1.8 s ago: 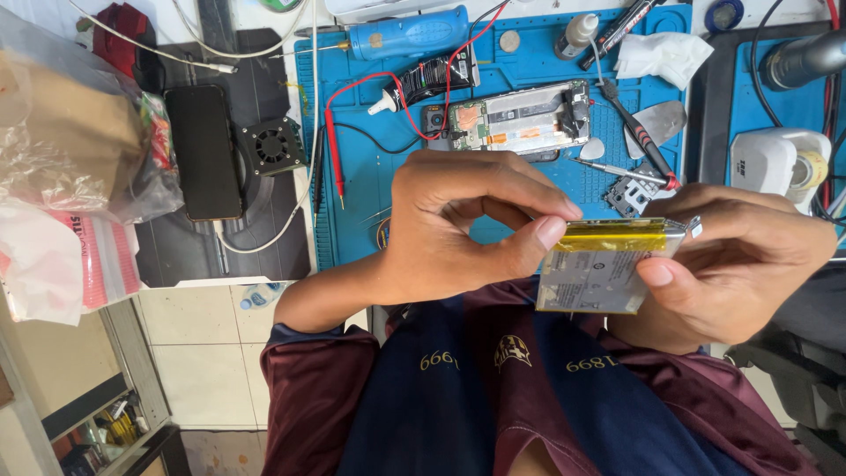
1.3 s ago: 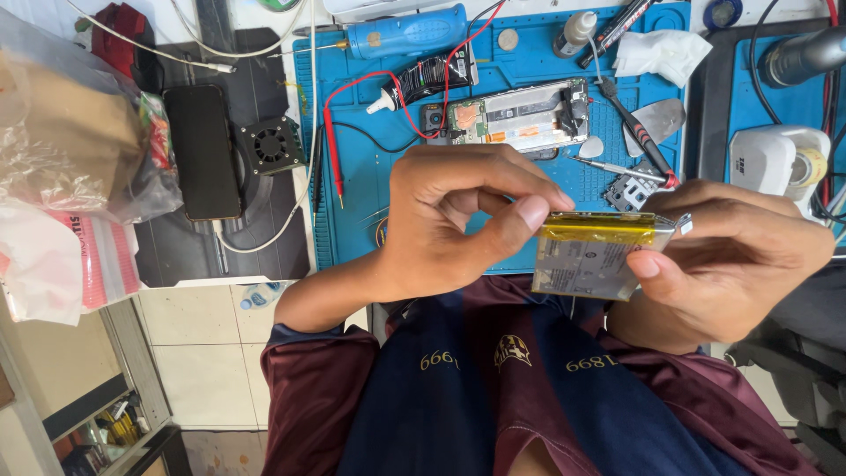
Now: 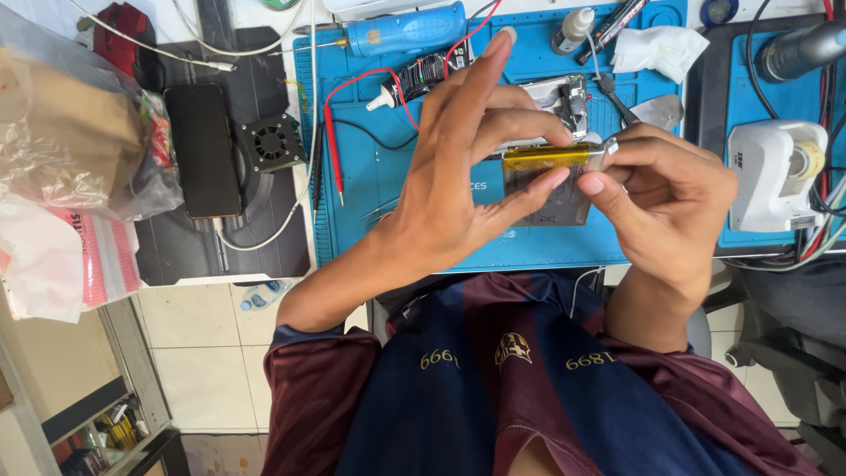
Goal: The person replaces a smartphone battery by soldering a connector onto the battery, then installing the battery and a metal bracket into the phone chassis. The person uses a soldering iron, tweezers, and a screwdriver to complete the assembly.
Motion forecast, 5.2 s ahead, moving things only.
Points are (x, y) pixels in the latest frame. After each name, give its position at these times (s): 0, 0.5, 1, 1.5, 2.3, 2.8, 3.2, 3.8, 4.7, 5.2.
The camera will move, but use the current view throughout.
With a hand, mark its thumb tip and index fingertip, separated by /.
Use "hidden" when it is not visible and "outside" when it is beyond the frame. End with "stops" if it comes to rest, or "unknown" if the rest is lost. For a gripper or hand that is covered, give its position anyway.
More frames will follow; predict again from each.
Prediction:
silver phone battery with yellow tape: (547, 184) (536, 185) (539, 178) (549, 172) (554, 159) (548, 156) (547, 153) (546, 147) (543, 148) (545, 159)
left hand: (559, 175)/(502, 43) (523, 131)/outside (525, 158)/(530, 61) (531, 162)/(534, 72) (538, 151)/(535, 80) (524, 143)/(530, 93) (526, 127)/(525, 85) (514, 127)/(518, 84) (345, 100)/(325, 72) (231, 142)/(133, 100)
right hand: (585, 179)/(596, 166) (565, 177)/(579, 165) (557, 160)/(580, 125) (574, 151)/(597, 118) (577, 142)/(591, 123) (567, 134)/(581, 119) (571, 128)/(584, 113) (576, 122)/(588, 114) (556, 132)/(572, 112) (557, 140)/(569, 120)

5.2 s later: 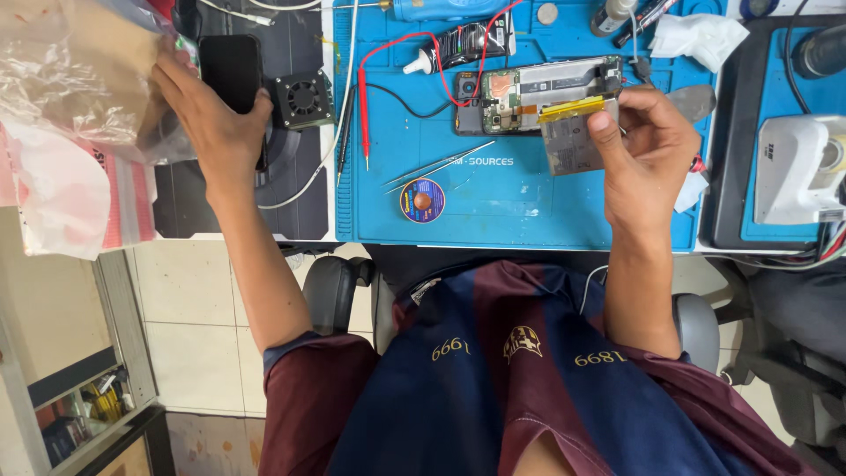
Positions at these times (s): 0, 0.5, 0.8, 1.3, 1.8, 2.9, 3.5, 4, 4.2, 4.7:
silver phone battery with yellow tape: (576, 136) (578, 143) (555, 158) (584, 153) (599, 147) (598, 139) (589, 132) (590, 116) (588, 115) (581, 130)
left hand: (261, 103)/(173, 46) (289, 84)/(227, 51) (515, 144)/(518, 127) (547, 146)/(558, 130) (558, 155)/(566, 133) (585, 124)/(578, 110) (577, 102)/(569, 95) (579, 124)/(581, 97) (574, 121)/(575, 102) (574, 118)/(576, 107)
right hand: (591, 116)/(604, 99) (596, 124)/(608, 107) (573, 141)/(581, 119) (595, 130)/(605, 109) (595, 134)/(616, 111) (620, 113)/(630, 99) (614, 112)/(625, 94) (602, 120)/(615, 96) (598, 119)/(611, 98) (597, 115)/(612, 99)

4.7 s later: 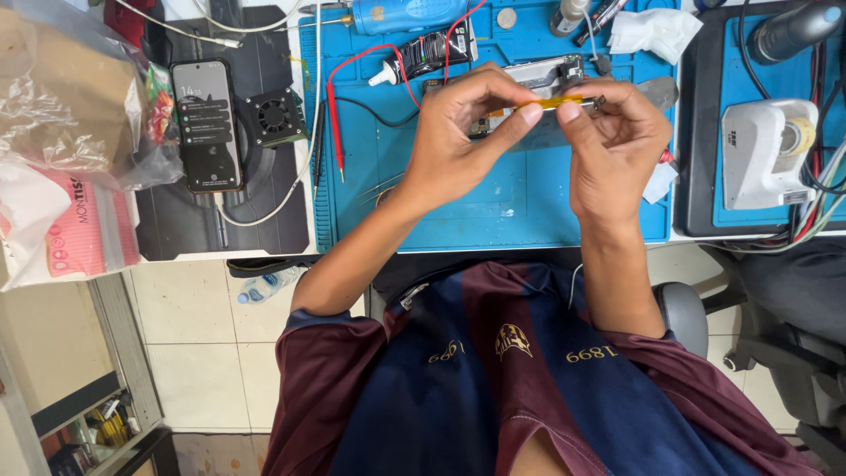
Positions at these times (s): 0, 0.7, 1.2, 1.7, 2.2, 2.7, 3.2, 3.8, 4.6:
silver phone battery with yellow tape: (549, 123) (547, 136) (538, 158) (547, 140) (532, 151) (538, 166) (550, 151) (558, 127) (569, 98)
left hand: (539, 112)/(539, 100) (533, 124)/(535, 103) (527, 147)/(522, 129) (533, 152)/(516, 135) (501, 111)/(524, 104) (515, 153)/(521, 141) (531, 156)/(534, 137) (543, 131)/(532, 118) (529, 126)/(520, 84)
right hand: (564, 107)/(577, 90) (559, 120)/(586, 114) (555, 150)/(568, 129) (555, 140)/(572, 134) (560, 143)/(579, 134) (562, 151)/(581, 139) (560, 152)/(578, 140) (556, 125)/(576, 114) (533, 159)/(541, 158)

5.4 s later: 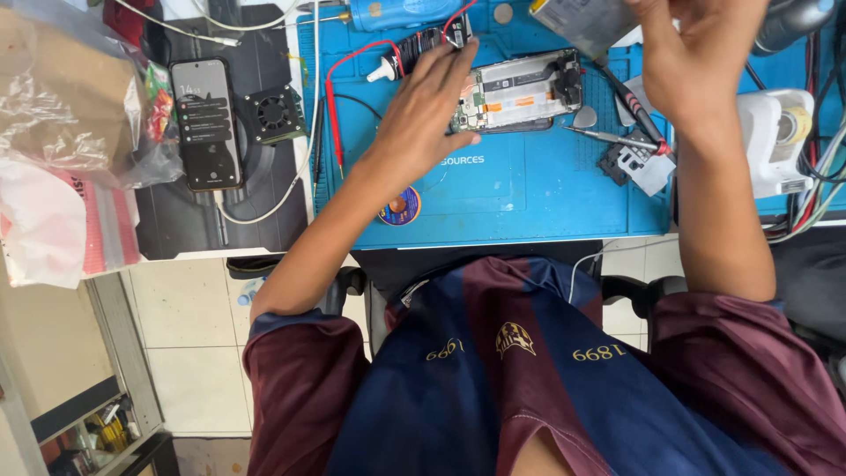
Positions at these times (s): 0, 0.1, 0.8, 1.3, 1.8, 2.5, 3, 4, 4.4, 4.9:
silver phone battery with yellow tape: (584, 19) (570, 21) (520, 80) (532, 75) (544, 65) (541, 94) (533, 109) (517, 100) (512, 101) (501, 99)
open phone chassis with circuit board: (516, 91) (516, 92) (515, 104) (519, 81) (511, 81) (507, 86) (497, 83) (500, 63) (495, 62) (480, 58)
left hand: (477, 140)/(472, 38) (470, 140)/(468, 42) (479, 146)/(477, 38) (487, 127)/(486, 28) (476, 128)/(478, 20) (476, 130)/(476, 24) (470, 127)/(472, 25) (500, 117)/(478, 65) (492, 119)/(456, 59) (492, 116)/(459, 60)
right hand: outside (619, 0)/outside (538, 60)/(537, 55) (546, 53)/(543, 48) (561, 47)/(562, 44) (559, 73)/(556, 63) (554, 93)/(547, 73) (555, 95)/(552, 75) (567, 103)/(565, 72) (549, 135)/(553, 123)

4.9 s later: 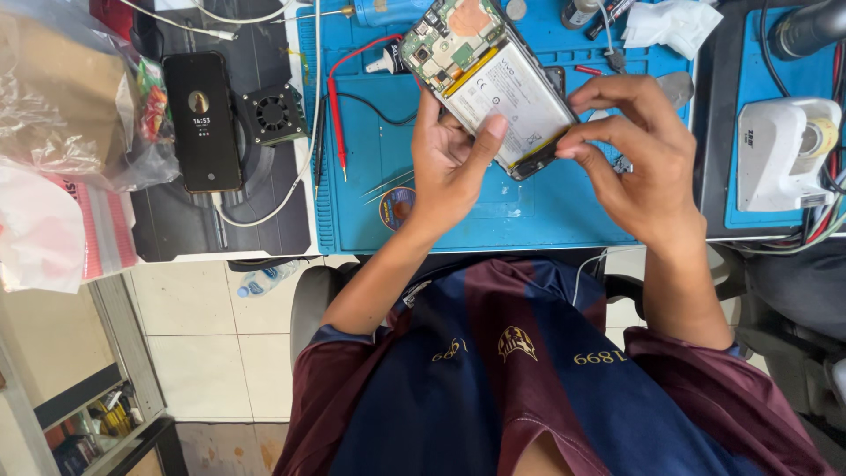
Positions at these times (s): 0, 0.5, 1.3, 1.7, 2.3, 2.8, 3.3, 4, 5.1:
silver phone battery with yellow tape: (509, 104) (530, 129) (536, 121) (537, 126) (536, 126) (528, 131) (531, 124) (542, 95) (537, 133)
open phone chassis with circuit board: (492, 83) (522, 101) (534, 95) (536, 100) (538, 100) (536, 106) (536, 99) (545, 70) (548, 106)
left hand: (498, 123)/(463, 60) (535, 126)/(516, 77) (529, 127)/(514, 87) (519, 117)/(510, 96) (523, 115)/(517, 96) (520, 113)/(521, 106) (514, 112)/(517, 94) (517, 134)/(496, 73) (549, 133)/(526, 96)
right hand: (559, 144)/(564, 133) (553, 112)/(554, 92) (562, 114)/(562, 87) (558, 117)/(561, 93) (554, 102)/(556, 91) (548, 107)/(559, 97) (545, 109)/(554, 80) (552, 129)/(559, 98) (599, 86)/(595, 80)

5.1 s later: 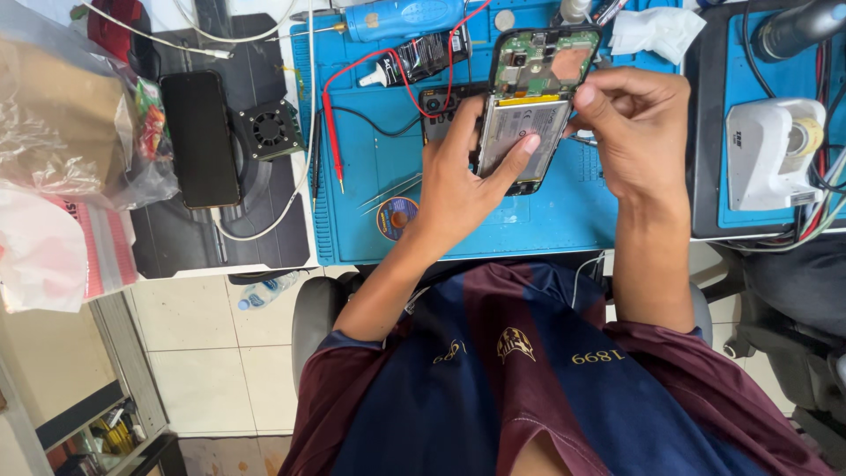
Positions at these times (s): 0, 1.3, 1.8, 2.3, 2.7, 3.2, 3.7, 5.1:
silver phone battery with yellow tape: (522, 139) (517, 146) (510, 150) (513, 154) (510, 164) (525, 163) (528, 192) (513, 188)
open phone chassis with circuit board: (531, 112) (538, 122) (528, 124) (522, 130) (514, 143) (513, 149) (512, 189) (494, 179)
left hand: (533, 140)/(509, 104) (528, 155)/(513, 90) (521, 160)/(506, 88) (519, 153)/(498, 108) (515, 161)/(498, 131) (508, 190)/(485, 158) (428, 195)/(414, 176) (493, 205)/(462, 141)
right hand: (581, 92)/(578, 85) (569, 111)/(581, 83) (574, 125)/(580, 79) (549, 104)/(564, 62) (545, 112)/(572, 57) (510, 218)/(541, 125) (529, 234)/(534, 137) (527, 202)/(502, 152)

